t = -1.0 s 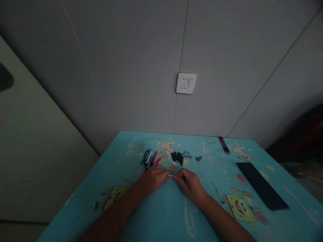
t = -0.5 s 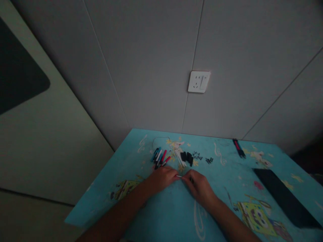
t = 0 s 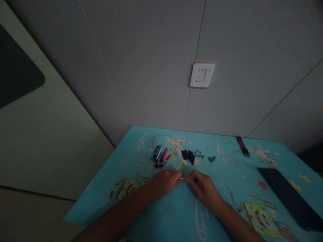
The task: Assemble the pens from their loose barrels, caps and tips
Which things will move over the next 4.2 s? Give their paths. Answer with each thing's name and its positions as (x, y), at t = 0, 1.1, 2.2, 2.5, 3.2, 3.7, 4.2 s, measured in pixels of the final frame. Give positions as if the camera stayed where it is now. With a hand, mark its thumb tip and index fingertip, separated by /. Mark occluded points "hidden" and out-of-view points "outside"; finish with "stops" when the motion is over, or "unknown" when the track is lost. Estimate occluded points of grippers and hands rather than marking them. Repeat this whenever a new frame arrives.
red pen barrel with refill: (180, 179) (180, 174) (179, 169) stops
left hand: (182, 182)/(178, 181) (180, 176)/(176, 178) (178, 172)/(176, 172) stops
right hand: (188, 180)/(189, 183) (203, 163)/(201, 160) (206, 160)/(206, 159) (206, 162)/(205, 161) (190, 172)/(188, 168) (190, 172)/(188, 169) (190, 173)/(187, 171)

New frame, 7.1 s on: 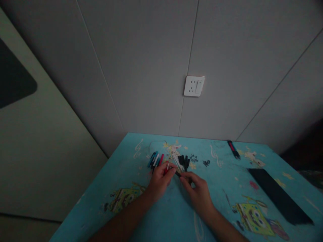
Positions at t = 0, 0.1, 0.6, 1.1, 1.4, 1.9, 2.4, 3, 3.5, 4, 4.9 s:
red pen barrel with refill: (166, 170) (166, 170) (173, 178) (170, 175) (168, 173) (167, 172) (169, 173) (167, 174) (170, 175) (168, 172) (178, 174)
black pen grip section: (179, 174) (179, 173) (181, 176) (177, 174) (179, 173) (179, 172) (180, 174) (180, 175) (182, 176) (178, 174) (192, 169)
left hand: (174, 169)/(176, 170) (174, 168)/(175, 168) (182, 179)/(186, 176) unknown
right hand: (183, 179)/(180, 177) (182, 178)/(181, 176) (181, 180)/(180, 172) (180, 180)/(177, 181) (182, 178)/(178, 182) (183, 177)/(181, 178) (182, 179)/(178, 184) (183, 180)/(180, 186) (182, 183)/(179, 188) (183, 178)/(179, 185) (199, 165)/(197, 166)

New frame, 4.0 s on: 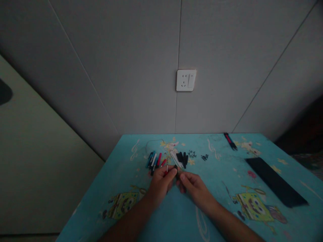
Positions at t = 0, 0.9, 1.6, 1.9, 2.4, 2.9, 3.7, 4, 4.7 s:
red pen barrel with refill: (167, 171) (177, 172) (176, 173) (175, 174) (175, 177) (176, 176) (177, 175) (176, 173) (174, 165)
black pen grip section: (177, 172) (191, 165) (183, 170) (181, 171) (181, 174) (182, 174) (183, 175) (183, 173) (188, 167)
left hand: (177, 170)/(178, 173) (179, 176)/(180, 179) (178, 175)/(179, 178) (176, 176)/(181, 171) (177, 179)/(180, 173) (177, 179)/(178, 175) (176, 177)/(180, 173) (176, 176)/(180, 173) (166, 162)/(169, 159)
right hand: (182, 175)/(178, 183) (197, 161)/(196, 162) (190, 168)/(188, 166) (188, 171)/(185, 168) (187, 173)/(185, 175) (188, 174)/(186, 180) (187, 175)/(185, 179) (186, 177)/(183, 174) (191, 168)/(188, 170)

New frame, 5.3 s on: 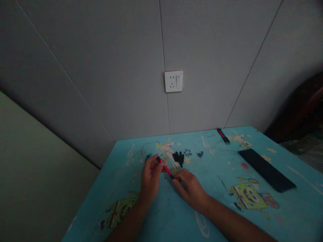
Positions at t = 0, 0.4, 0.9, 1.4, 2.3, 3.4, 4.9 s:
red pen barrel with refill: (164, 166) (161, 165) (159, 164) (157, 162) (158, 161) (160, 162) (162, 170)
black pen grip section: (173, 177) (171, 179) (170, 173) (168, 168) (169, 167) (173, 167) (173, 181)
left hand: (161, 164)/(157, 156) (157, 162)/(153, 155) (154, 161)/(151, 156) (151, 160)/(148, 156) (151, 161)/(145, 156) (155, 162)/(148, 158) (156, 166)/(149, 157)
right hand: (175, 181)/(174, 183) (180, 173)/(178, 172) (192, 155)/(191, 153) (183, 171)/(181, 170) (182, 171)/(181, 170) (180, 172)/(179, 170) (178, 181)/(175, 199)

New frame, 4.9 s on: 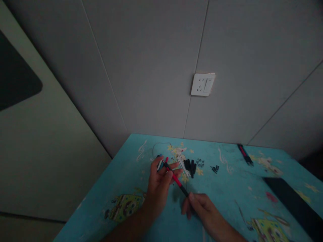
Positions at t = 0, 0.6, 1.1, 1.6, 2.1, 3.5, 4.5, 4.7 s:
red pen barrel with refill: (174, 176) (180, 180) (183, 173) (196, 180) (229, 182) (224, 191) (215, 189) (205, 175)
black pen grip section: (185, 192) (194, 197) (192, 192) (191, 207) (217, 200) (209, 207) (208, 205) (204, 195)
left hand: (169, 171)/(162, 159) (170, 174)/(163, 162) (179, 175)/(168, 155) (194, 195)/(183, 165) (195, 202)/(196, 204) (195, 209)/(193, 210) (197, 206)/(194, 213) (195, 199)/(192, 208)
right hand: (190, 194)/(183, 213) (192, 198)/(189, 220) (185, 200)/(181, 210) (193, 186)/(189, 183) (234, 171)/(228, 178) (230, 180)/(228, 196) (215, 180)/(206, 180) (199, 187)/(192, 182)

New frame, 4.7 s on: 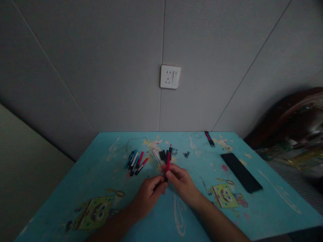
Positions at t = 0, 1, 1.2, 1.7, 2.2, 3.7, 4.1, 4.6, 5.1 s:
red pen barrel with refill: (169, 160) (211, 137) (211, 137) (210, 137) stops
black pen grip section: (167, 177) hidden hidden hidden (211, 145) stops
red pen barrel: (143, 165) (143, 165) (143, 165) (143, 165) (143, 165) (167, 159) (155, 171) (154, 169) (157, 165)
left hand: (167, 184)/(165, 192) (167, 192)/(168, 195) (168, 194)/(168, 197) (164, 186)/(163, 190) (142, 164)/(142, 165) (149, 167)/(152, 162) (153, 170)/(154, 157) (151, 169)/(150, 157) (154, 168)/(154, 165)
right hand: (169, 172)/(163, 170) (214, 141)/(216, 144) (214, 140)/(215, 142) (201, 137)/(199, 135) (161, 160)/(161, 158) (171, 161)/(167, 160) (158, 172)/(155, 174) (158, 175)/(154, 172) (166, 165)/(164, 162)

